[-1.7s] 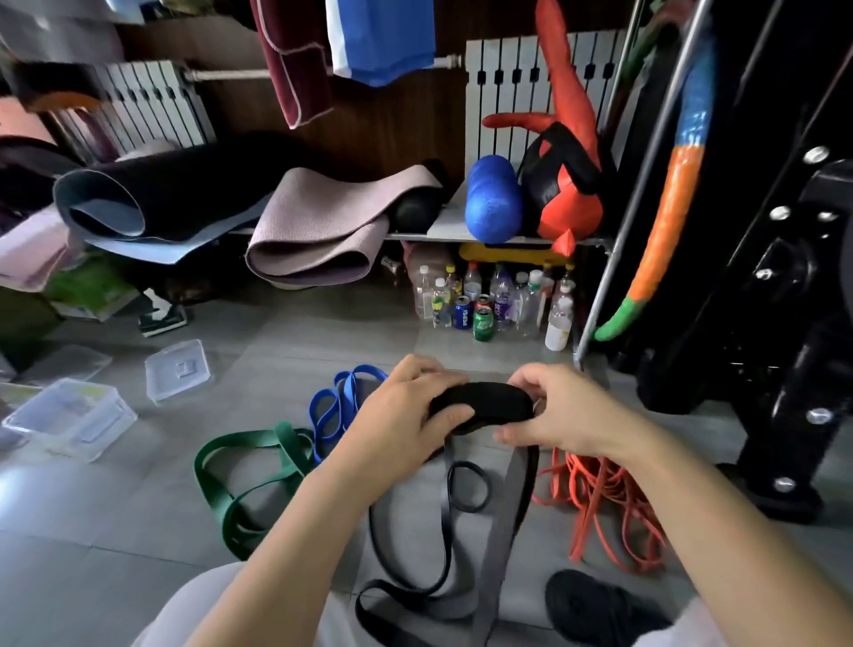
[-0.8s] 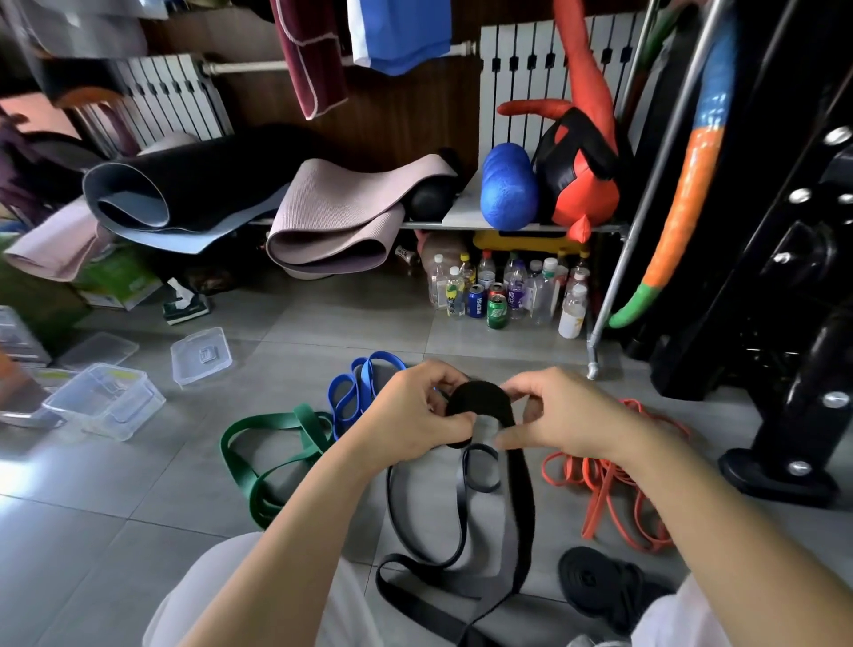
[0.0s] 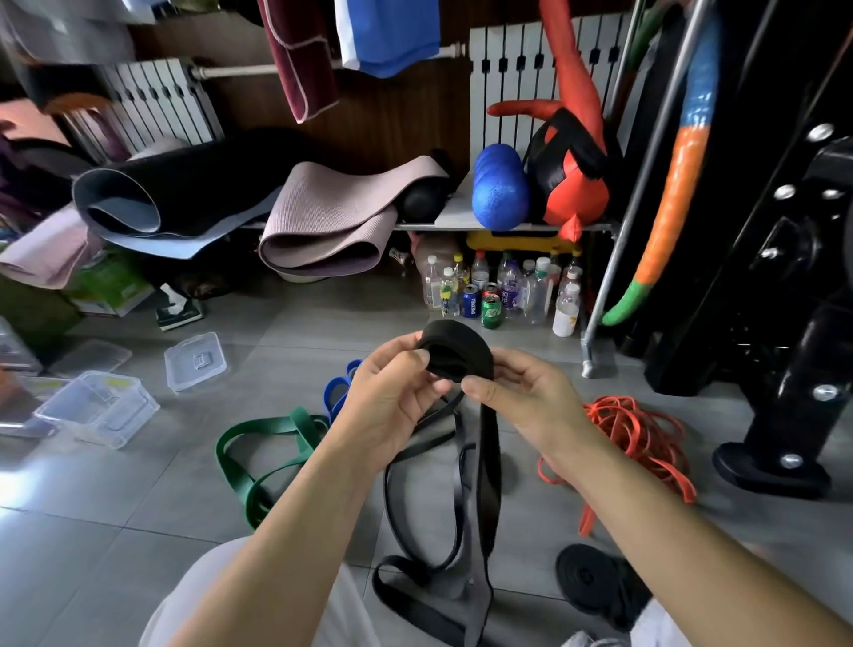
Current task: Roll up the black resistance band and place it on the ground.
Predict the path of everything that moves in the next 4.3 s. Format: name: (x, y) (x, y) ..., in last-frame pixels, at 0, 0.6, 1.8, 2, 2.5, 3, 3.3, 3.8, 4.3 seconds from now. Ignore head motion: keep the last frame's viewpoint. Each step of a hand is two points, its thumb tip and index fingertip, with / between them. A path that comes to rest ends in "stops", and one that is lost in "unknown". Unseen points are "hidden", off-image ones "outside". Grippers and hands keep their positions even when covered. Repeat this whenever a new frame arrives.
wide black resistance band: (458, 352) (474, 365) (485, 412) (487, 422) (484, 365) (489, 407) (477, 372) (477, 380) (489, 336)
left hand: (428, 355)/(436, 344) (453, 365)/(460, 354) (480, 434)/(481, 373) (480, 446)/(471, 427) (482, 388)/(484, 356) (484, 419)/(492, 386) (463, 376)/(467, 343) (484, 409)/(481, 349) (493, 358)/(481, 316)
right hand: (463, 383)/(466, 355) (466, 402)/(466, 376) (488, 434)/(486, 416) (491, 442)/(479, 416) (487, 403)/(489, 371) (484, 439)/(482, 399) (490, 424)/(483, 376) (482, 410)/(477, 377) (508, 373)/(495, 325)

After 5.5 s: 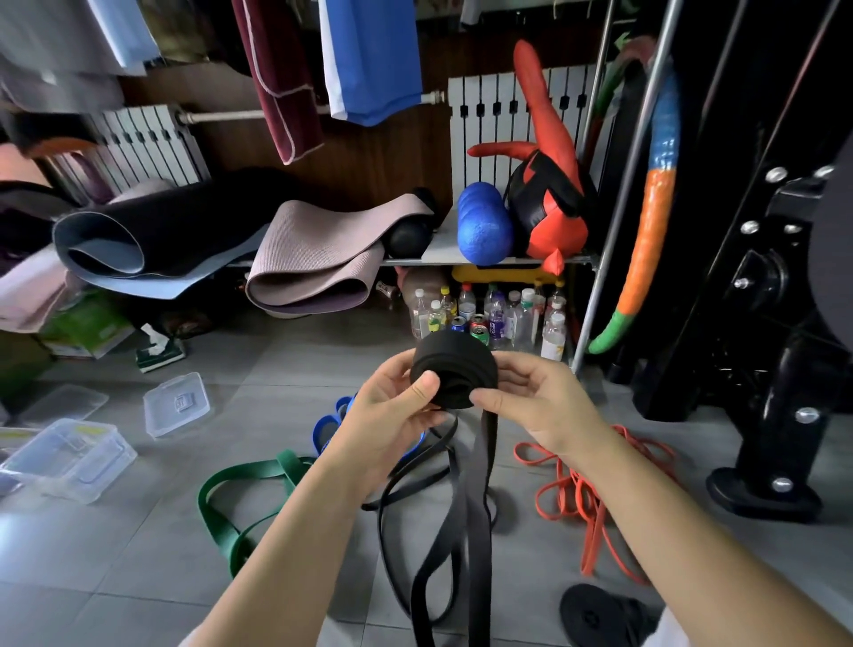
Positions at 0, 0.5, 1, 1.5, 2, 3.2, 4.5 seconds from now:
wide black resistance band: (456, 368) (459, 429) (464, 393) (465, 418) (463, 405) (507, 373) (521, 376)
left hand: (440, 378)/(440, 351) (452, 448)/(457, 416) (455, 410)/(446, 369) (460, 432)/(472, 366) (447, 425)/(443, 364) (490, 392)/(486, 326) (505, 386)/(496, 331)
right hand: (471, 401)/(472, 363) (459, 454)/(445, 418) (476, 416)/(472, 376) (480, 457)/(472, 416) (484, 430)/(479, 391) (522, 412)/(521, 360) (545, 412)/(549, 368)

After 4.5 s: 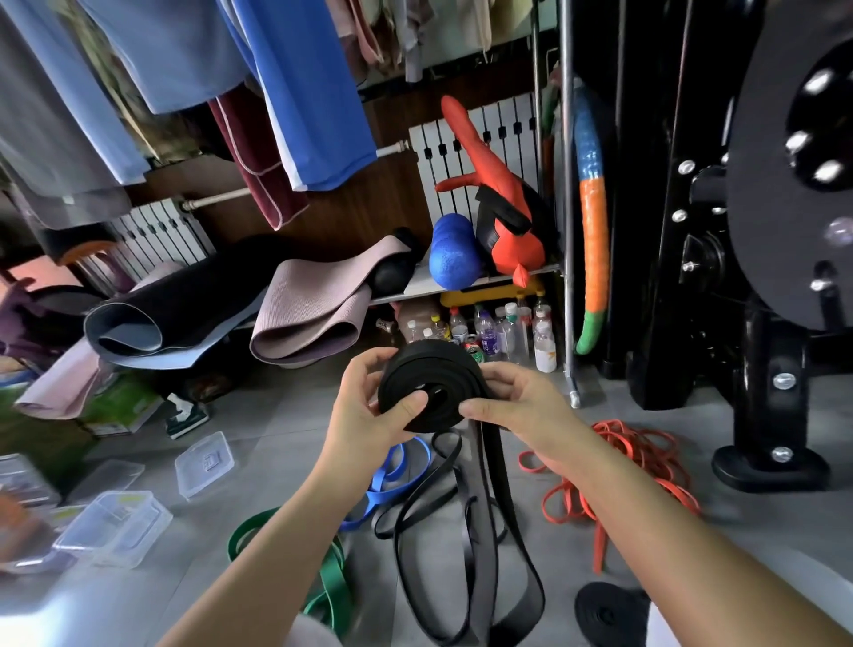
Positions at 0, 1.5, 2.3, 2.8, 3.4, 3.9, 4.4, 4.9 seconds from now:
wide black resistance band: (432, 386) (417, 432) (433, 424) (431, 398) (438, 428) (419, 419) (400, 406) (427, 448)
left hand: (421, 396)/(399, 352) (414, 423)/(403, 373) (420, 430)/(439, 368) (420, 410)/(400, 359) (436, 438)/(434, 384) (408, 422)/(412, 375) (389, 405)/(372, 364) (418, 451)/(428, 394)
right hand: (459, 412)/(457, 375) (439, 444)/(433, 404) (449, 433)/(443, 395) (463, 416)/(460, 376) (446, 431)/(445, 394) (436, 425)/(434, 387) (437, 419)/(432, 390) (433, 439)/(428, 403)

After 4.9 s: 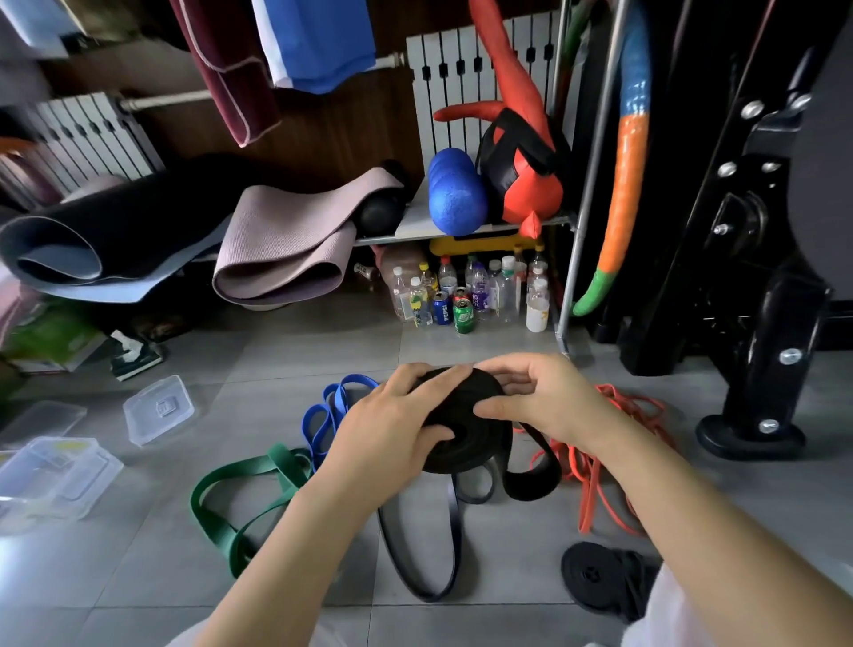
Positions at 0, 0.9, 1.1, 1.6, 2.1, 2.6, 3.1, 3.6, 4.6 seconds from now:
wide black resistance band: (462, 422) (443, 379) (444, 412) (442, 416) (439, 399) (484, 409) (527, 514) (528, 559) (534, 560)
left hand: (447, 423)/(467, 356) (434, 389)/(406, 339) (437, 407)/(409, 349) (439, 421)/(433, 354) (431, 393)/(404, 357) (449, 366)/(456, 372) (496, 463)/(497, 489) (504, 535)/(498, 533) (494, 521)/(500, 532)
right hand: (470, 411)/(467, 368) (480, 383)/(498, 357) (479, 404)/(482, 360) (493, 404)/(490, 365) (489, 386)/(477, 355) (491, 411)/(512, 383) (530, 523)/(561, 515) (528, 558)/(557, 563) (551, 565)/(555, 571)

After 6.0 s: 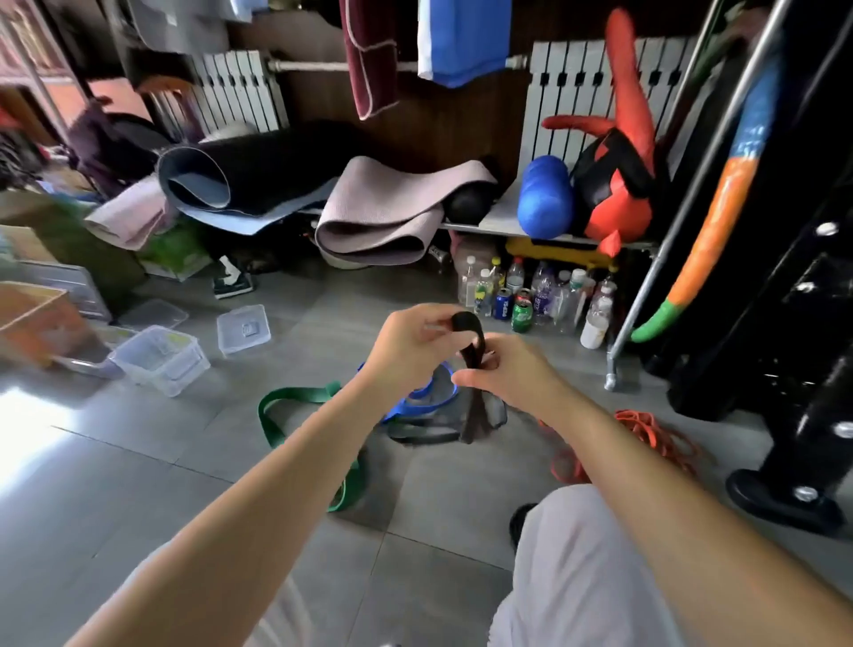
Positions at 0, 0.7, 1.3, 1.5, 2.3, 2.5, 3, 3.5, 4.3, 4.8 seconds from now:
narrow black resistance band: (471, 350) (476, 376) (493, 424) (493, 433) (485, 436) (486, 443) (496, 437) (487, 442) (501, 352) (505, 240)
left hand: (465, 339)/(479, 324) (418, 371)/(462, 363) (500, 464)/(496, 449) (501, 473)/(497, 455) (468, 450)/(482, 445) (474, 465)/(490, 454) (496, 459)/(501, 443) (493, 461)/(495, 417) (492, 357)/(512, 285) (498, 244)/(505, 182)
right hand: (451, 377)/(461, 370) (482, 422)/(475, 406) (499, 447)/(500, 420) (501, 462)/(505, 434) (501, 480)/(503, 450) (495, 475)/(500, 458) (506, 471)/(512, 444) (492, 471)/(486, 450) (514, 379)/(514, 350) (522, 257)/(527, 221)

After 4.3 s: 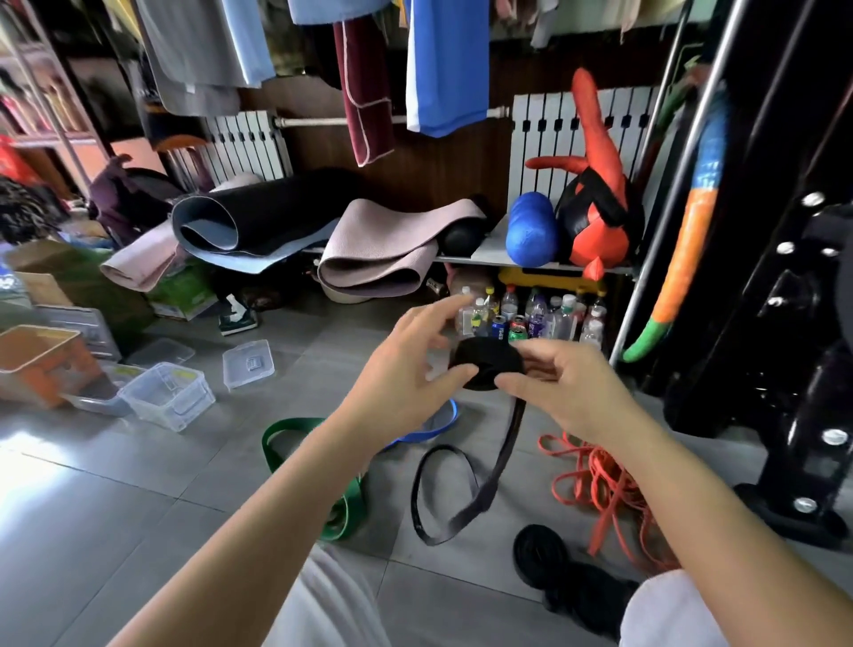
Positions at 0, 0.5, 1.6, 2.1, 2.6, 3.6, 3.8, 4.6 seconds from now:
narrow black resistance band: (485, 363) (482, 257) (469, 65) (477, 279) (474, 356) (482, 328) (486, 327) (496, 403)
left hand: (471, 361)/(484, 298) (470, 264)/(470, 214) (460, 78)/(450, 20) (470, 292)/(464, 259) (472, 350)/(485, 327) (496, 319)/(528, 271) (487, 315)/(514, 274) (491, 404)/(533, 358)
right hand: (493, 381)/(489, 354) (490, 274)/(491, 244) (474, 64)/(476, 20) (492, 294)/(487, 270) (481, 357)/(476, 334) (495, 333)/(496, 301) (499, 329)/(500, 296) (502, 409)/(503, 380)

